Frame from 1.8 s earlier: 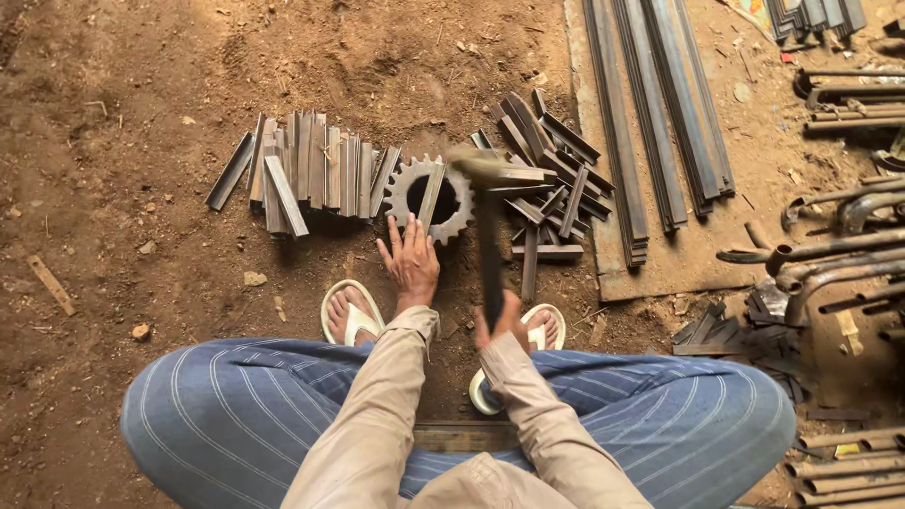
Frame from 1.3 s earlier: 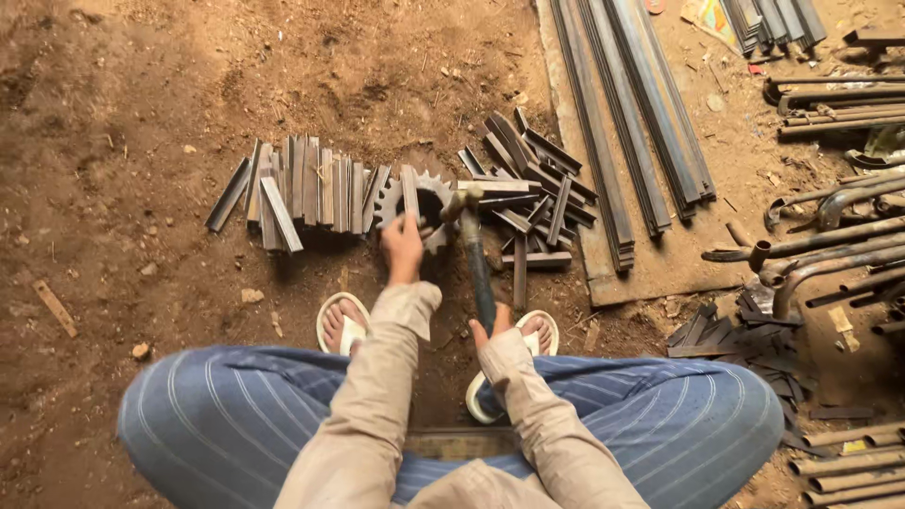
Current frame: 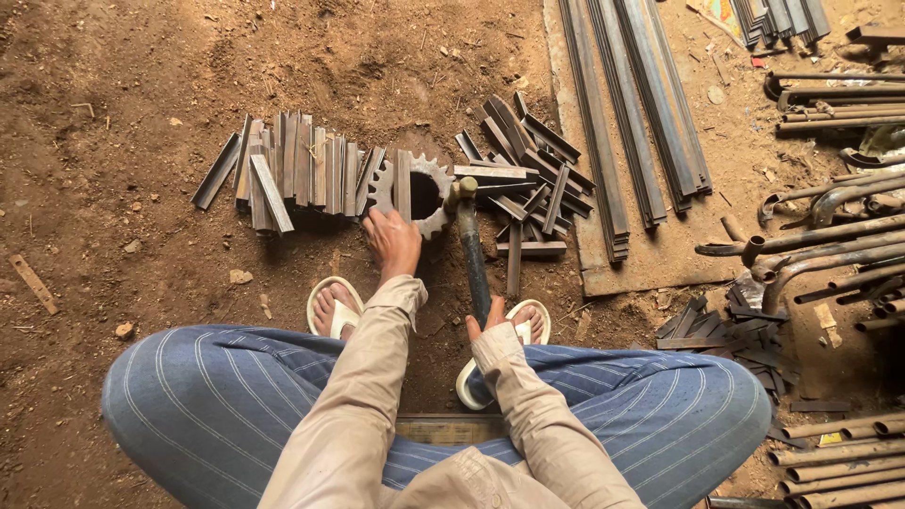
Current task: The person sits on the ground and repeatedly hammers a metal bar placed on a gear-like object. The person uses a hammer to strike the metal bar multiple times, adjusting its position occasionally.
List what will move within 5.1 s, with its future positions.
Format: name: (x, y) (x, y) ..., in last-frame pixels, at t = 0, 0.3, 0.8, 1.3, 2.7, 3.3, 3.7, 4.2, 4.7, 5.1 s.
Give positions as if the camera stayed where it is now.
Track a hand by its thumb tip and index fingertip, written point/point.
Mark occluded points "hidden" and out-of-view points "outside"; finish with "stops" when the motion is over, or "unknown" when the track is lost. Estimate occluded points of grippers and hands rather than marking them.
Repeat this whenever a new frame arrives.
ball-peen hammer: (472, 250) (498, 207) (440, 205) (473, 238) (480, 235) (456, 233) (454, 237) (557, 237) (511, 170) (434, 248)
short angle iron bar: (403, 187) (405, 184) (424, 214) (419, 181) (525, 247) stops
short angle iron bar: (271, 194) (271, 194) (271, 194) (271, 194) (259, 181) (416, 194) (380, 253) (392, 240) (388, 250) (384, 243)
left hand: (414, 227)/(394, 222) (417, 226)/(400, 223) (403, 232)/(402, 227) (409, 197)/(402, 200) (274, 193)/(272, 205) (397, 213)/(396, 230) (388, 275)/(371, 277) (396, 261)/(380, 261) (403, 267)/(381, 270) (398, 252)/(384, 268)
right hand: (468, 319)/(489, 304) (476, 294)/(501, 271) (448, 283)/(464, 264) (472, 305)/(488, 298) (496, 290)/(511, 258) (464, 293)/(484, 278) (450, 296)/(465, 296) (449, 313)/(477, 289) (485, 286)/(495, 268) (445, 308)/(460, 294)

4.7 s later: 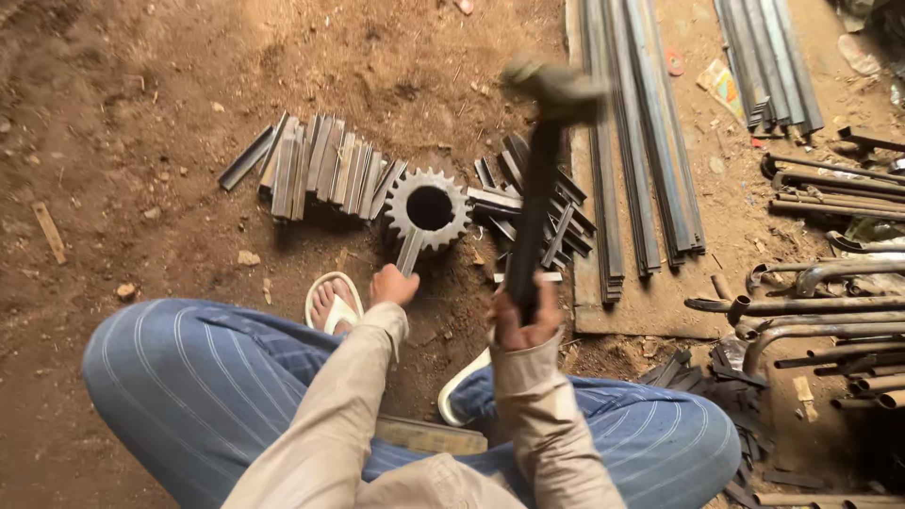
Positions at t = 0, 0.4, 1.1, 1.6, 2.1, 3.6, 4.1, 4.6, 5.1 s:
ball-peen hammer: (539, 191) (452, 257) (573, 174) (471, 260) (468, 268) (551, 221) (598, 191) (474, 254) (533, 230)
short angle iron bar: (409, 253) (407, 245) (415, 244) (422, 243) (448, 163) (414, 251) stops
left hand: (416, 275)/(394, 275) (414, 260)/(397, 273) (411, 271)/(393, 266) (428, 265)/(414, 269) (444, 200)/(442, 192) (418, 271)/(396, 285) stops
right hand: (499, 290)/(510, 278) (453, 313)/(469, 304) (517, 269)/(500, 288) (475, 324)/(498, 315) (468, 324)/(488, 321) (494, 310)/(502, 297) (540, 284)/(532, 282) (472, 306)/(473, 321) (493, 307)/(495, 311)

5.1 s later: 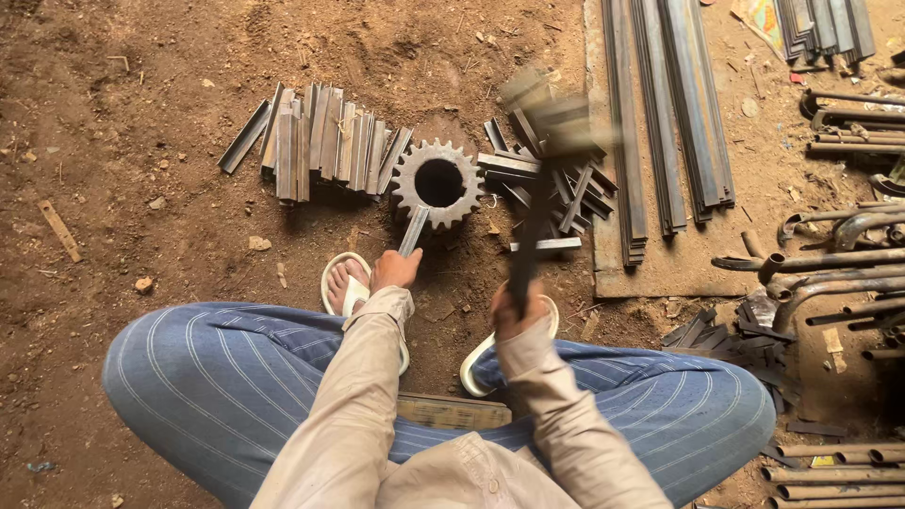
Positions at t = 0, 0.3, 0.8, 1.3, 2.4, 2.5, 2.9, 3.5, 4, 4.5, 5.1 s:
ball-peen hammer: (537, 205) (483, 244) (485, 249) (490, 246) (505, 208) (462, 234) (630, 131) (493, 222) (496, 230) (494, 237) (570, 192)
short angle iron bar: (413, 232) (411, 230) (430, 176) (442, 167) (433, 176) (430, 182) (431, 182) (425, 184) (428, 169) (441, 170) (438, 177)
left hand: (419, 250)/(400, 263) (417, 251)/(397, 249) (427, 177)/(435, 182) (443, 169)/(452, 177) (436, 215)/(418, 210) (432, 215)/(417, 211) (429, 220)/(413, 216) (428, 219)/(402, 218) (423, 186)/(425, 187) (445, 170)/(445, 169) (430, 221)/(426, 202)
right hand: (500, 291)/(502, 294) (492, 312)/(503, 311) (491, 312)/(495, 322) (498, 302)/(498, 315) (480, 280)/(497, 279) (466, 297)/(488, 286) (539, 237)/(548, 232) (489, 286)/(516, 275) (489, 298)/(506, 294) (488, 295)/(506, 286) (525, 237)/(528, 234)

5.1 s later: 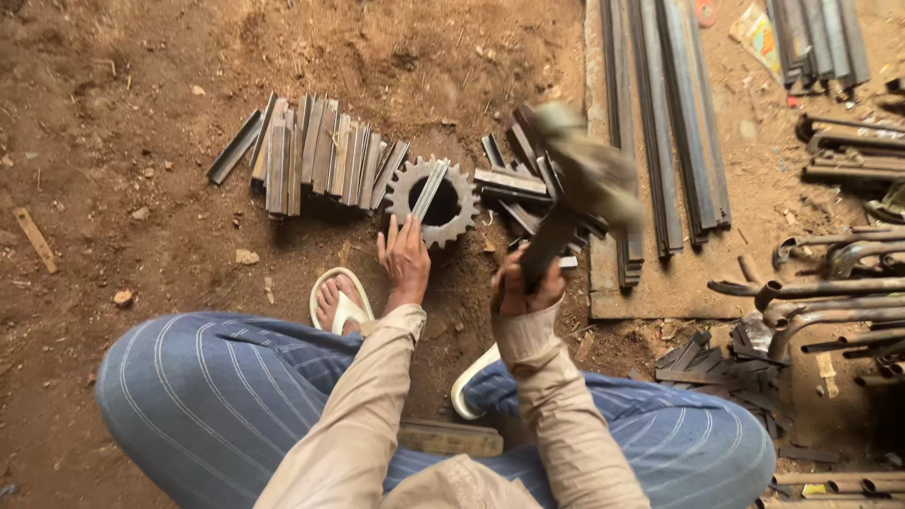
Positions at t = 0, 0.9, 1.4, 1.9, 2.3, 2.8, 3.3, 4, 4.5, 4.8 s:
ball-peen hammer: (559, 219) (477, 258) (469, 269) (457, 268) (466, 267) (476, 258) (472, 255) (471, 260) (488, 265) (515, 287)
short angle iron bar: (428, 192) (412, 196) (414, 167) (412, 215) (409, 211) (416, 200) (425, 198) stops
left hand: (419, 236)/(415, 217) (409, 224)/(406, 219) (424, 176)/(440, 175) (424, 223)/(429, 228) (418, 220)/(423, 217) (420, 214)/(427, 217) (425, 204)/(433, 207) (432, 193)/(436, 206) (431, 239)/(423, 223) (431, 237)/(422, 221)
right hand: (512, 262)/(515, 258) (465, 298)/(478, 292) (458, 307)/(471, 301) (446, 311)/(462, 303) (454, 303)/(458, 301) (464, 294)/(464, 299) (458, 295)/(459, 305) (459, 298)/(460, 308) (471, 310)/(484, 310) (475, 312)/(486, 306)

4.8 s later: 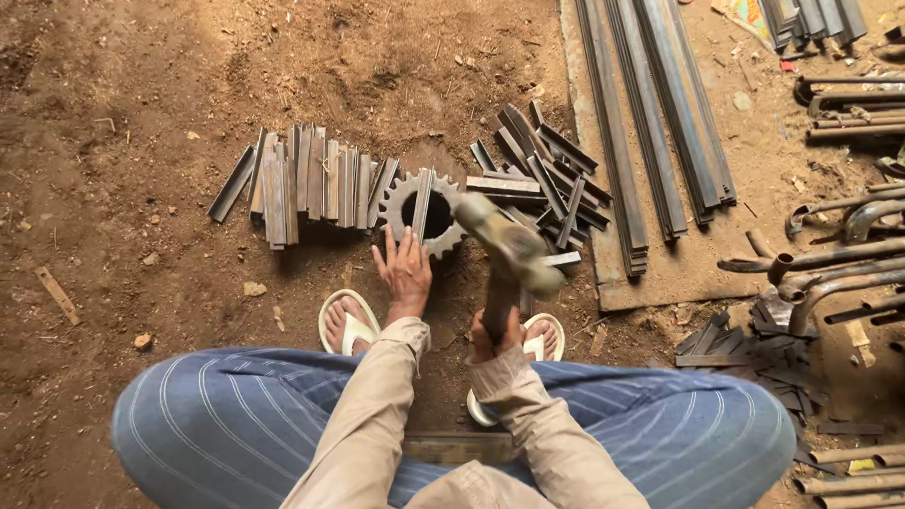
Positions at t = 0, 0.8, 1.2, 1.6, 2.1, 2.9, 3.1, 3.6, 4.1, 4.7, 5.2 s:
ball-peen hammer: (502, 283) (465, 225) (477, 254) (472, 249) (485, 246) (480, 252) (474, 246) (493, 230) (442, 262) (463, 234) (473, 263)
short angle iron bar: (421, 205) (409, 208) (414, 178) (525, 188) stops
short angle iron bar: hidden hidden hidden (286, 201) (283, 198) (309, 215) (326, 192) (411, 259) (414, 262) (412, 255) (406, 216)
left hand: (424, 247)/(414, 232) (419, 255)/(410, 243) (414, 207)/(417, 209) (349, 192)/(337, 190) (299, 232)/(286, 231) (321, 220)/(327, 224) (352, 232)/(348, 217) (424, 277)/(405, 281) (424, 281)/(405, 284) (424, 273)/(408, 279) (420, 227)/(409, 227)
right hand: (465, 312)/(477, 306) (469, 272)/(480, 273) (479, 296)/(487, 301) (479, 291)/(491, 297) (493, 285)/(499, 299) (484, 289)/(494, 291) (483, 291)/(490, 299) (488, 286)/(490, 295) (446, 305)/(457, 306) (453, 289)/(460, 298) (479, 312)/(489, 313)

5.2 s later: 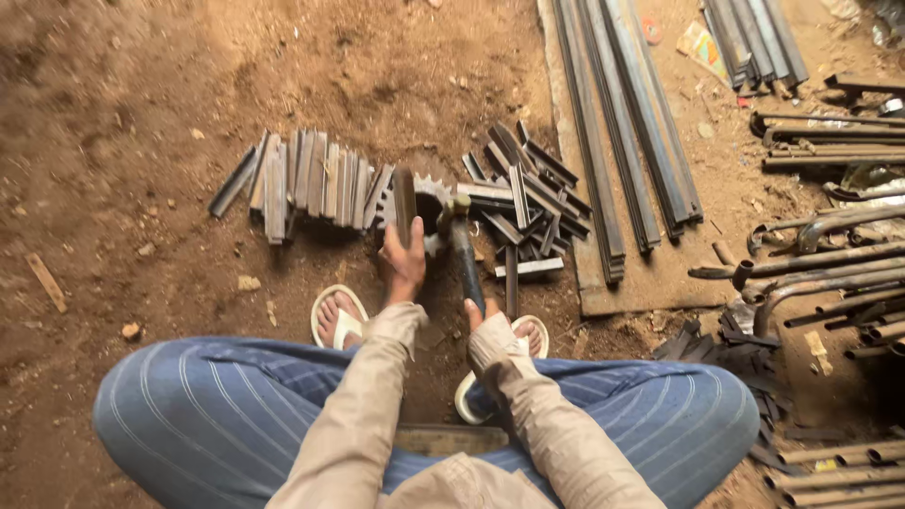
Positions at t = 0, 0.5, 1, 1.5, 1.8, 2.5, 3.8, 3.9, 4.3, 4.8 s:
ball-peen hammer: (465, 257) (463, 257) (507, 234) (504, 214) (443, 263) (433, 264) (459, 232) (445, 260) (470, 260) (478, 257)
short angle iron bar: (404, 206) (403, 222) (405, 256) (397, 258) (396, 256) (399, 255) (401, 261) (402, 257) (411, 226) (408, 201)
left hand: (418, 218)/(405, 220) (407, 242)/(411, 236) (413, 273)/(402, 280) (414, 272)/(393, 272) (408, 270)/(394, 275) (408, 270)/(393, 276) (408, 275)/(394, 278) (408, 275)/(393, 279) (415, 249)/(402, 246) (405, 202)/(424, 216)
right hand: (469, 304)/(479, 307) (467, 297)/(474, 303) (489, 291)/(476, 292) (483, 291)/(487, 274) (453, 317)/(465, 303) (461, 314)/(470, 315) (460, 314)/(467, 313) (455, 321)/(463, 324) (481, 322)/(486, 331) (482, 318)/(483, 330)

